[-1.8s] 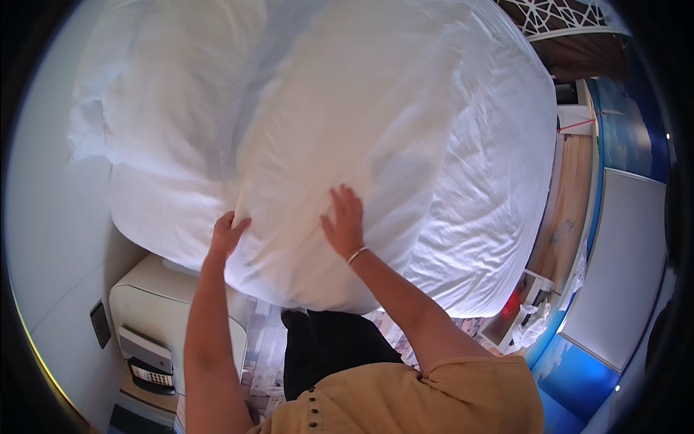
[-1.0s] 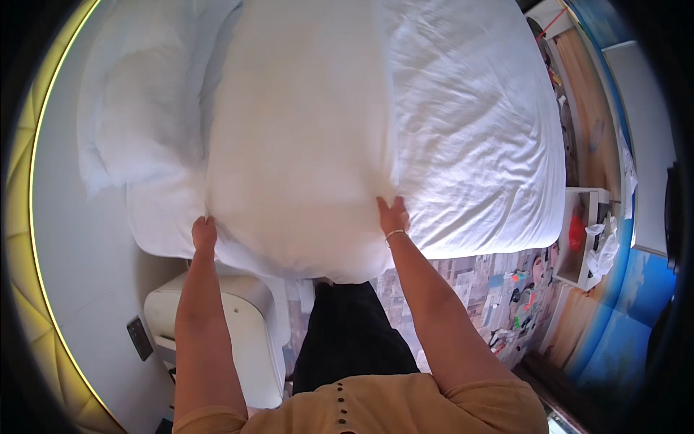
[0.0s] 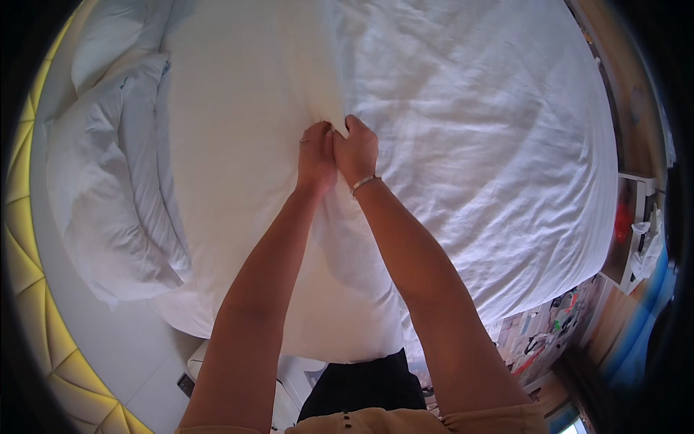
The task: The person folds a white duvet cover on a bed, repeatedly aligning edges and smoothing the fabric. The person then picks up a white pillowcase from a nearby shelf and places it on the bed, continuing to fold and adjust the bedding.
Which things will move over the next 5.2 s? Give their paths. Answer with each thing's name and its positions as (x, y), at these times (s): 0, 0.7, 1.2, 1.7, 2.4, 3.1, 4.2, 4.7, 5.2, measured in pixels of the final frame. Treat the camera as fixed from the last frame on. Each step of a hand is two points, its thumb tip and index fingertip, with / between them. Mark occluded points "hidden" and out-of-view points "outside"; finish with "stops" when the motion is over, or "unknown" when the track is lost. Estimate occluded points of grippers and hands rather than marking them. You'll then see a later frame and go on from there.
folded white duvet: (255, 125) (256, 109) (255, 106) (265, 154) (289, 224) (278, 191) (297, 27) stops
left hand: (333, 132)/(331, 128) (351, 119)/(356, 105) (347, 112)/(347, 94) (359, 205)/(363, 180) (376, 337)/(381, 319) (368, 337)/(383, 320) (480, 275)/(475, 271) (613, 250)/(610, 249) (589, 245)/(586, 247)
right hand: (333, 130)/(344, 129) (367, 113)/(377, 117) (362, 101)/(371, 103) (368, 224)/(374, 230) (383, 322)/(388, 311) (373, 326)/(388, 313) (524, 375)/(524, 373) (587, 343)/(587, 341) (633, 274)/(632, 271)

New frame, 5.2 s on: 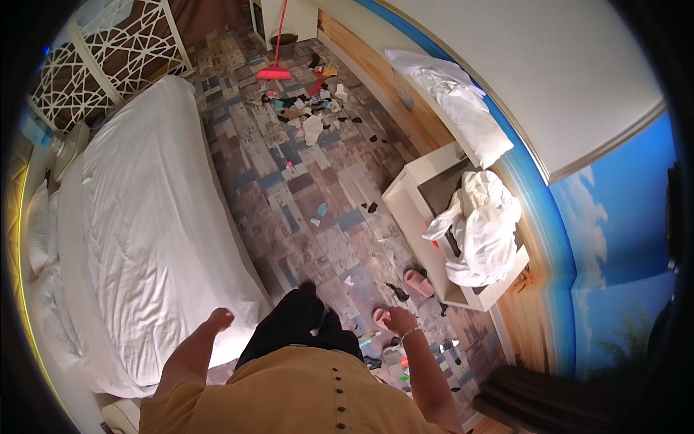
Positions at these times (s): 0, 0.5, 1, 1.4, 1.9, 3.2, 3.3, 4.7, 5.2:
crumpled white duvet cover: (483, 228) (483, 228) (483, 228) (483, 228) (483, 228) (428, 243) (414, 240) (98, 124) (117, 238)
left hand: (230, 321)/(229, 323) (252, 220)/(251, 223) (227, 205)/(223, 210) (250, 124)/(248, 128) (354, 91)/(353, 93) (464, 158)/(459, 169) (462, 159)/(455, 174) (177, 74)/(157, 106) (168, 190)/(168, 204)
right hand: (384, 319)/(388, 314) (386, 238)/(389, 240) (364, 155)/(367, 159) (374, 140)/(373, 145) (425, 189)/(425, 208) (423, 254)/(430, 259) (405, 252)/(412, 259) (93, 106)/(86, 110) (118, 202)/(105, 209)

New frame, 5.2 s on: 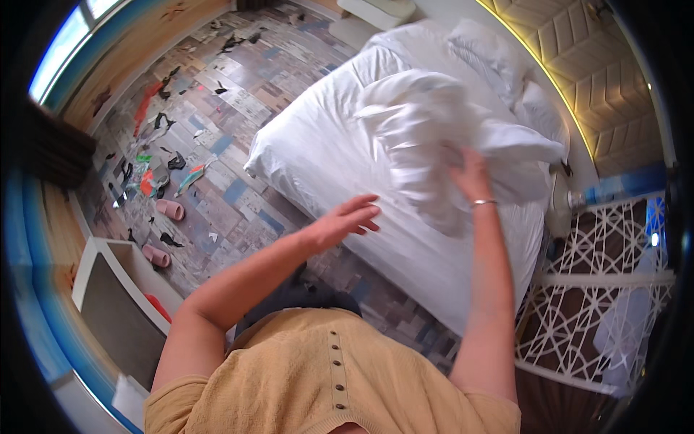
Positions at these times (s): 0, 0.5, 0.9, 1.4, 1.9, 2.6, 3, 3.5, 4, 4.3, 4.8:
crumpled white duvet cover: (434, 141) (400, 154) (405, 148) (410, 150) (420, 113) (375, 144) (385, 133) (407, 143) (423, 154) (429, 139) (423, 130)
left hand: (372, 208)/(374, 199) (339, 199)/(338, 204) (346, 183)/(339, 184) (359, 146)/(357, 129) (316, 41)/(323, 46) (252, 97)/(254, 108) (319, 148)/(312, 146) (357, 205)/(350, 209) (389, 147)/(388, 155) (404, 201)/(389, 204) (409, 197)/(402, 193)
right hand: (451, 169)/(462, 153) (376, 223)/(384, 215) (378, 169)/(388, 161) (392, 211)/(390, 210) (464, 106)/(459, 103) (355, 220)/(359, 220) (310, 167)/(310, 166) (428, 173)/(419, 175) (426, 215)/(425, 220) (393, 168)/(386, 168) (389, 193)/(380, 194)

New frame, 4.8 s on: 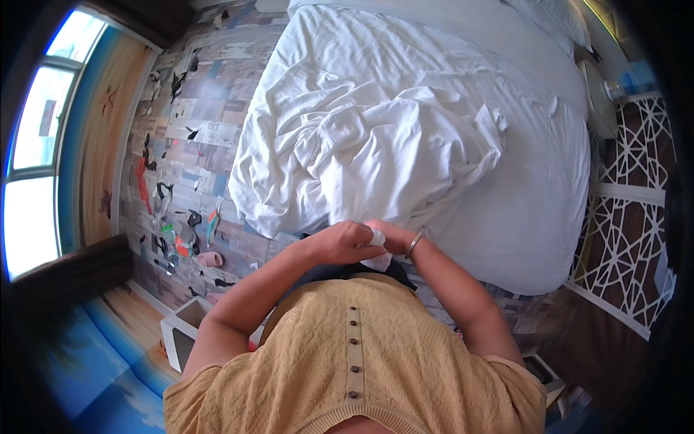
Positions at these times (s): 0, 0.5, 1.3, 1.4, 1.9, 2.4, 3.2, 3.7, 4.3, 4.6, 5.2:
crumpled white duvet cover: (363, 152) (404, 164) (365, 166) (363, 158) (361, 157) (351, 162) (359, 154) (346, 161) (364, 153) (358, 153) (379, 150)
left hand: (373, 251)/(367, 244) (363, 239)/(374, 224) (326, 165)/(324, 131) (351, 184)/(345, 144) (328, 165)/(332, 155) (347, 242)/(348, 225) (326, 216)/(333, 169) (234, 117)/(239, 102) (307, 196)/(317, 181) (311, 258)/(316, 246) (371, 171)/(370, 159)
right hand: (359, 235)/(352, 236) (432, 243)/(411, 241) (392, 150)/(393, 152) (374, 153)/(375, 160) (377, 166)/(376, 162) (445, 130)/(444, 128) (335, 221)/(335, 214) (400, 118)/(402, 118) (393, 147)/(389, 159) (361, 153)/(365, 161) (365, 188)/(360, 188)

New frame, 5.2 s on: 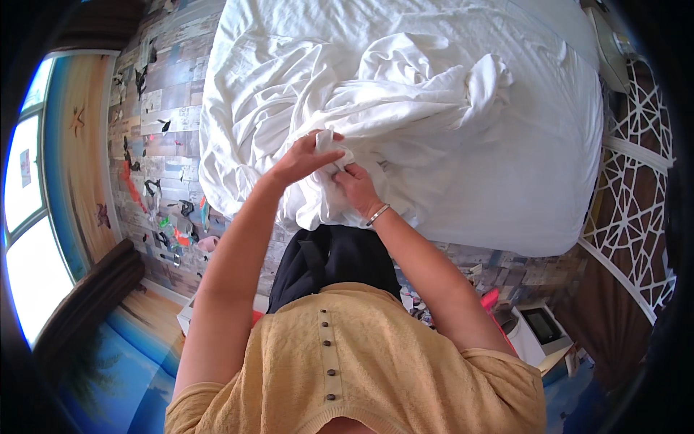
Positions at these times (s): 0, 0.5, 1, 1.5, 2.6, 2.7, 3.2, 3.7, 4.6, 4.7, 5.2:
crumpled white duvet cover: (347, 125) (351, 124) (332, 134) (254, 152) (274, 91) (265, 77) outside outside (309, 8) (321, 12) (308, 18)
left hand: (338, 157)/(336, 140) (260, 103)/(270, 102) (273, 201)/(267, 193) (154, 202)/(157, 193) (160, 106)/(166, 105) (162, 77)/(167, 78) outside outside outside outside outside
right hand: (337, 173)/(331, 171) (416, 108)/(416, 116) (455, 120)/(445, 109) (304, 159)/(304, 156) (323, 119)/(323, 122) (318, 91)/(321, 96) outside outside outside (291, 2)/(298, 17) (338, 31)/(334, 38)

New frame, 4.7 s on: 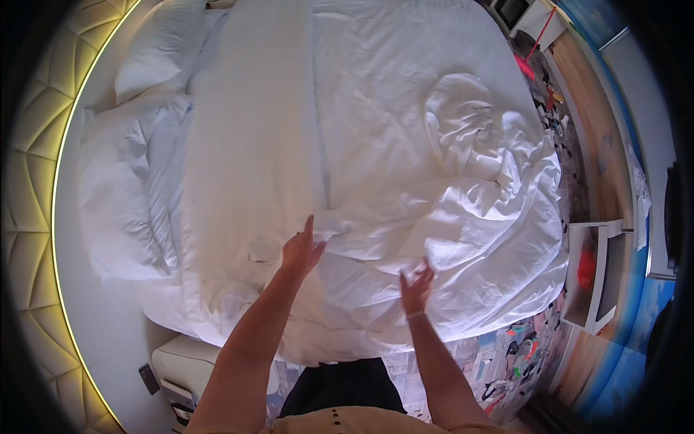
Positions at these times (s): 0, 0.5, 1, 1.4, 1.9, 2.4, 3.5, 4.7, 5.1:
crumpled white duvet cover: (439, 233) (436, 247) (359, 234) (330, 267) (405, 296) (437, 254) (450, 265) (445, 287) (417, 273)
left hand: (321, 249)/(306, 221) (280, 232)/(279, 232) (154, 213)/(151, 215) (279, 335)/(284, 328) (369, 346)/(379, 342) (397, 335)/(399, 326) (355, 378)/(342, 365) (341, 158)/(358, 150) (356, 232)/(348, 221)
right hand: (400, 275)/(423, 261) (422, 221)/(426, 225) (219, 237)/(235, 213) (276, 346)/(285, 316) (401, 321)/(419, 326) (405, 325)/(405, 319) (485, 326)/(474, 307) (402, 371)/(409, 363) (454, 320)/(451, 314)

